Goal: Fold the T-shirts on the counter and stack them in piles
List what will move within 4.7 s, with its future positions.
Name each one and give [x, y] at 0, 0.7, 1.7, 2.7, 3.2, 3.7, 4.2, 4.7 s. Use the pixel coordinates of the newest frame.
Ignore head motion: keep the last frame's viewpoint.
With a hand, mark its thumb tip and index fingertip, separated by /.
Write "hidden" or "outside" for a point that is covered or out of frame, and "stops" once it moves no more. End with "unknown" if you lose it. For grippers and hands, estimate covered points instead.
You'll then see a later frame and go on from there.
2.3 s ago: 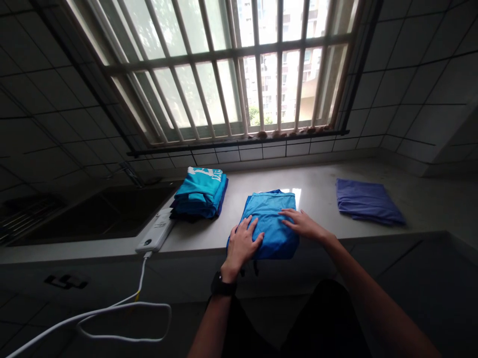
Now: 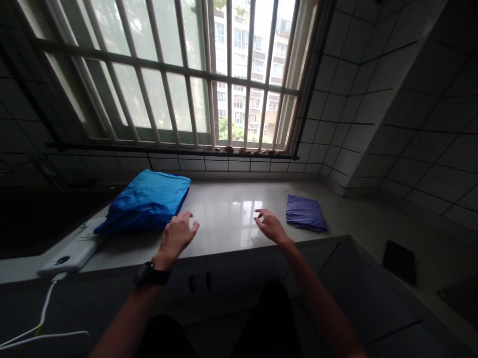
purple printed T-shirt: [305, 213] [296, 214] [234, 221] [226, 234] [236, 238] [236, 251] [245, 239] [238, 236]
left hand: [193, 222]/[192, 218] [214, 236]/[211, 236] [210, 242]/[210, 237] [211, 240]/[213, 236] [220, 236]/[218, 227] [215, 239]/[216, 233] [204, 233]/[209, 233] [195, 221]/[195, 225]
right hand: [256, 220]/[254, 214] [288, 211]/[287, 217] [251, 169]/[253, 177] [242, 210]/[238, 214] [243, 211]/[239, 214] [240, 214]/[237, 214] [260, 204]/[258, 201] [234, 233]/[231, 236]

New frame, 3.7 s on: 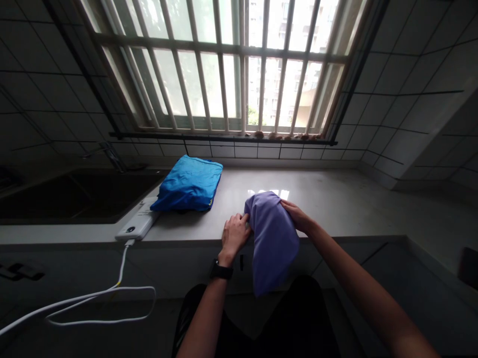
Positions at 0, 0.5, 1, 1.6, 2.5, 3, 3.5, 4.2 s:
purple printed T-shirt: [272, 237] [280, 226] [276, 223] [283, 196] [260, 213] [255, 257] [267, 220] [257, 232]
left hand: [248, 223]/[248, 217] [238, 216]/[242, 217] [231, 204]/[232, 208] [271, 210]/[262, 184] [230, 180]/[229, 185] [246, 196]/[238, 202] [249, 197]/[248, 199] [198, 171]/[205, 169]
right hand: [275, 200]/[271, 201] [295, 191]/[292, 189] [269, 219]/[266, 221] [299, 159]/[287, 162] [328, 163]/[321, 161] [269, 246]/[239, 231] [257, 180]/[257, 170] [291, 180]/[290, 172]

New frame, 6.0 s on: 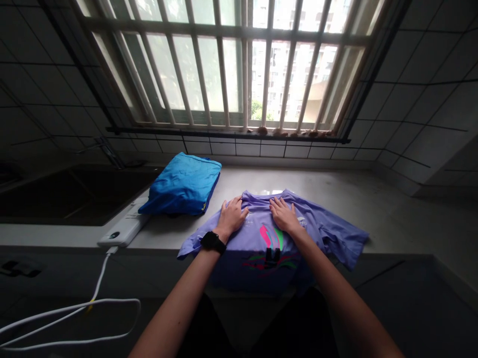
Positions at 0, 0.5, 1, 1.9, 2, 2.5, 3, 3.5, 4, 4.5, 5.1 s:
right hand: [271, 207]/[269, 200] [273, 206]/[273, 199] [274, 205]/[276, 199] [339, 216]/[345, 213] [344, 223]/[348, 225] [324, 181]/[316, 192] [308, 210]/[312, 226] [296, 210]/[292, 211] [290, 210]/[289, 201] [287, 201]/[285, 194] [271, 203]/[271, 195]

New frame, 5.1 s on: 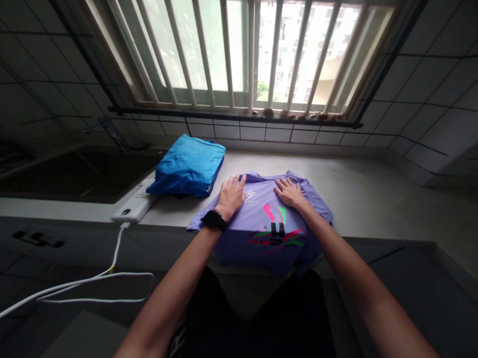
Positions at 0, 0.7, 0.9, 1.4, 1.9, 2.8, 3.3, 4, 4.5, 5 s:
purple printed T-shirt: [267, 221] [266, 220] [266, 220] [267, 221] [265, 217] [269, 218] [264, 213] [265, 210] [264, 220] [267, 214]
left hand: [241, 193]/[241, 182] [199, 193]/[201, 196] [199, 199]/[192, 197] [196, 201]/[196, 200] [197, 205]/[194, 203] [239, 206]/[242, 197] [243, 187]/[243, 183] [237, 165]/[236, 164] [225, 220]/[233, 219] [233, 181]/[241, 175]
right hand: [275, 188]/[274, 180] [274, 188]/[274, 181] [273, 189]/[273, 181] [257, 187]/[253, 180] [248, 181]/[247, 175] [254, 188]/[252, 180] [275, 168]/[273, 165] [292, 171]/[295, 170] [309, 223]/[306, 224] [300, 181]/[293, 179]

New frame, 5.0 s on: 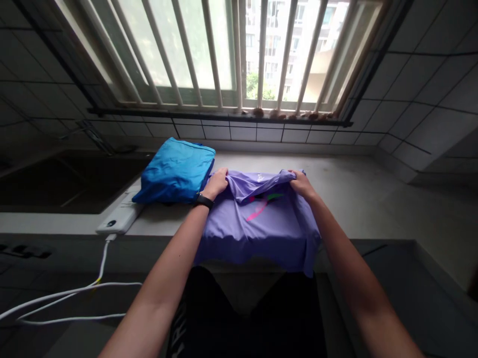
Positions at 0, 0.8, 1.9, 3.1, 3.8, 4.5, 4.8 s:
purple printed T-shirt: [258, 217] [254, 220] [254, 212] [267, 205] [263, 216] [261, 210] [260, 207]
left hand: [223, 185]/[231, 178] [208, 236]/[229, 219] [230, 213]/[234, 200] [247, 249]/[250, 223] [220, 237]/[234, 227] [238, 204]/[243, 196] [234, 190]/[236, 180]
right hand: [290, 183]/[283, 181] [305, 239]/[294, 237] [288, 208]/[289, 198] [265, 197]/[262, 187] [306, 235]/[292, 224] [278, 206]/[272, 196] [281, 193]/[280, 183]

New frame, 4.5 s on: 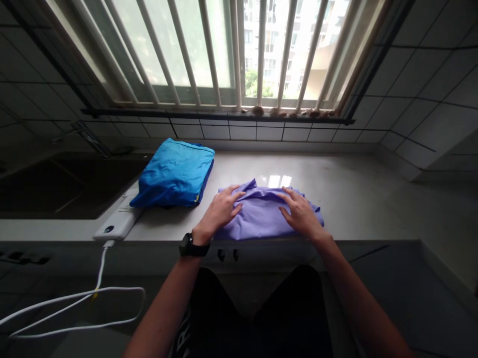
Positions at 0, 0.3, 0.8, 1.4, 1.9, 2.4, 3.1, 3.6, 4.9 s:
purple printed T-shirt: [263, 212] [262, 208] [264, 207] [261, 216] [256, 220] [256, 213] [225, 179] [169, 167] [177, 169]
left hand: [240, 205]/[245, 198] [235, 191]/[237, 181] [246, 202]/[244, 191] [230, 250]/[241, 231] [227, 228]/[229, 210] [254, 229]/[251, 211] [199, 185]/[205, 172] [195, 177]/[183, 166] [161, 157]/[144, 157]
right hand: [281, 208]/[274, 196] [283, 194]/[282, 183] [275, 200]/[273, 189] [275, 272]/[261, 246] [283, 232]/[274, 226] [279, 221]/[277, 211] [241, 170]/[239, 167] [210, 185]/[207, 178] [229, 220]/[224, 220]

